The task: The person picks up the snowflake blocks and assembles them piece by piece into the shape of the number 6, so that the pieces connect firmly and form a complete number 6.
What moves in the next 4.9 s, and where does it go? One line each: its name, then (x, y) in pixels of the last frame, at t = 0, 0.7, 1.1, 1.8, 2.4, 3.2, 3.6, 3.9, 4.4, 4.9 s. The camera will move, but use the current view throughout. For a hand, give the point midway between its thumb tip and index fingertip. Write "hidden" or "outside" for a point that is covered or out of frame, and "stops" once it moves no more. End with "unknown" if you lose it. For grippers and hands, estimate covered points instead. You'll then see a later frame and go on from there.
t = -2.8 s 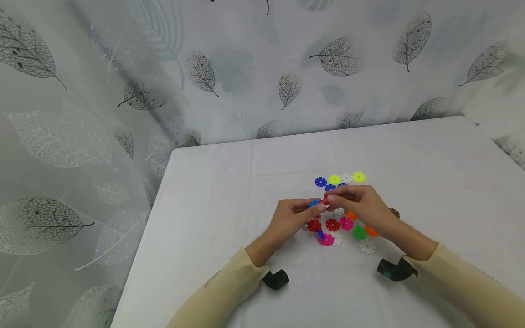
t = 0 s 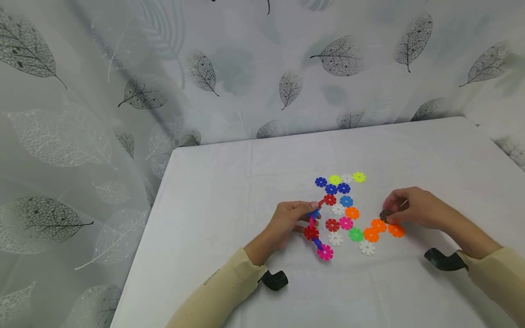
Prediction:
multicolored snowflake block chain: (311, 232) (315, 235) (315, 236) (315, 236) (315, 240) stops
red snowflake block: (320, 203) (323, 206) (325, 208) (325, 208) (325, 214) hidden hidden hidden hidden hidden
brown snowflake block: (385, 215) (348, 200) (339, 200) (335, 202) (333, 206) (327, 208) (326, 209) (324, 208) (319, 205) (317, 205)
right hand: (388, 216) (355, 200) (345, 199) (341, 199) (337, 202) (332, 205) (330, 206) (339, 196) (369, 178) (388, 185)

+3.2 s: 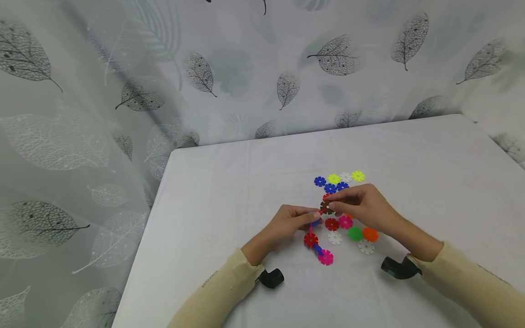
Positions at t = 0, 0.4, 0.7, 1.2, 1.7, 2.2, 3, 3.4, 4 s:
orange snowflake block: (395, 229) (395, 229) (395, 229) (395, 229) (395, 229) (395, 229) (396, 229) (392, 233) (358, 216)
right hand: (331, 205) (329, 205) (338, 195) (368, 177) (386, 184) (394, 205) (397, 231) (392, 231) (360, 213)

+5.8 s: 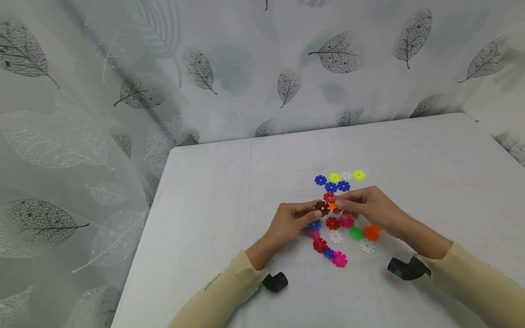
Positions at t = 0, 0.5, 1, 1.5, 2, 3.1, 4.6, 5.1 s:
multicolored snowflake block chain: (320, 244) (321, 243) (320, 242) (321, 244) (322, 246) (323, 247) (326, 249) (330, 252)
brown snowflake block: (322, 209) (321, 206) (321, 207) (322, 209) (322, 211) (323, 211) (321, 216) (322, 220)
orange snowflake block: (331, 207) (330, 206) (330, 207) (331, 209) (330, 210) (332, 209) (329, 213) (329, 218)
left hand: (324, 209) (323, 207) (323, 208) (324, 209) (323, 211) (324, 211) (324, 216) (328, 220)
right hand: (337, 204) (337, 205) (336, 205) (335, 207) (335, 208) (336, 207) (334, 210) (333, 214)

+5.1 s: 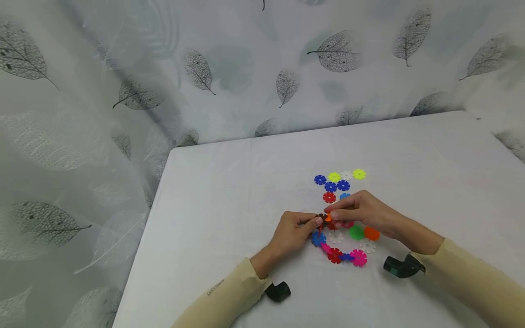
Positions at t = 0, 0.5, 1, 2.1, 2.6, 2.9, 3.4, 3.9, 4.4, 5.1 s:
multicolored snowflake block chain: (329, 251) (327, 252) (327, 251) (324, 252) (323, 249) (322, 247) (320, 245) (320, 245) (321, 246) (324, 248)
orange snowflake block: (328, 218) (326, 216) (324, 216) (321, 216) (323, 215) (323, 214) (320, 210) (321, 210) (321, 212) (320, 214)
light blue snowflake block: (345, 196) (345, 196) (345, 196) (345, 199) (345, 200) (338, 201) (330, 202) (329, 202) (330, 205) (327, 207)
right hand: (332, 213) (334, 199) (361, 160) (348, 199) (347, 201) (342, 201) (338, 199) (335, 200) (336, 205) (333, 211)

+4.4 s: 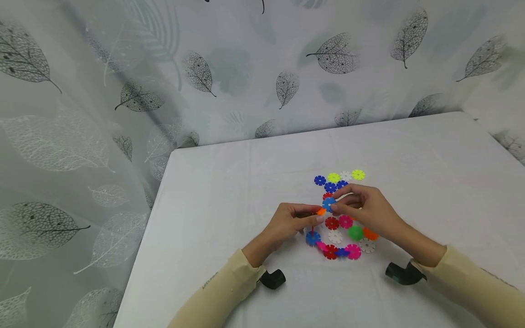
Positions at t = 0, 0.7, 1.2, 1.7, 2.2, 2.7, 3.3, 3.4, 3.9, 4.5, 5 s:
multicolored snowflake block chain: (321, 246) (323, 248) (323, 248) (321, 245) (320, 245) (318, 243) (316, 240) (316, 241) (317, 242) (316, 241) (310, 239)
red snowflake block: (313, 229) (314, 232) (314, 233) (311, 230) (311, 230) (308, 229) (306, 226) (306, 226) (307, 227) (306, 228) (300, 224)
brown snowflake block: hidden (315, 225) (315, 226) (311, 222) (310, 221) (306, 220) (304, 218) (305, 218) (306, 219) (304, 218) (298, 215)
orange snowflake block: (321, 212) (320, 214) (320, 215) (317, 211) (314, 210) (311, 209) (309, 207) (309, 208) (311, 208) hidden hidden
light blue snowflake block: (329, 204) (326, 206) (325, 208) (322, 205) (319, 203) (314, 202) (312, 199) (313, 199) (314, 199) (312, 200) (306, 196)
left hand: (325, 214) (325, 216) (325, 215) (321, 208) (317, 207) (314, 206) (311, 203) (312, 203) (313, 203) (311, 203) (305, 200)
right hand: (335, 205) (333, 211) (331, 207) (349, 177) (358, 166) (355, 181) (357, 223) (357, 228) (358, 234) stops

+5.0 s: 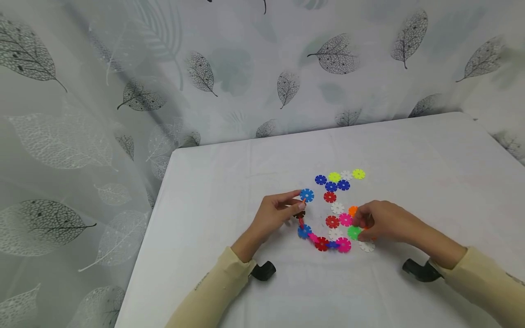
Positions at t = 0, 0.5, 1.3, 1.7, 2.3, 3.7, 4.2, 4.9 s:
red snowflake block: (301, 222) (304, 221) (306, 222) (306, 220) (307, 224) (308, 233) stops
brown snowflake block: (299, 214) (303, 213) (306, 214) (307, 214) (307, 217) (304, 224) stops
light blue snowflake block: (307, 195) (310, 195) (315, 196) (315, 196) (315, 200) (309, 205) stops
green snowflake block: (354, 232) (343, 217) (328, 195) (327, 196) (326, 199) (322, 204) stops
left hand: (306, 199) (310, 199) (314, 200) (314, 200) (316, 204) (322, 208) stops
right hand: (360, 235) (346, 216) (333, 194) (332, 195) (330, 200) (347, 173) (370, 147) (363, 172)

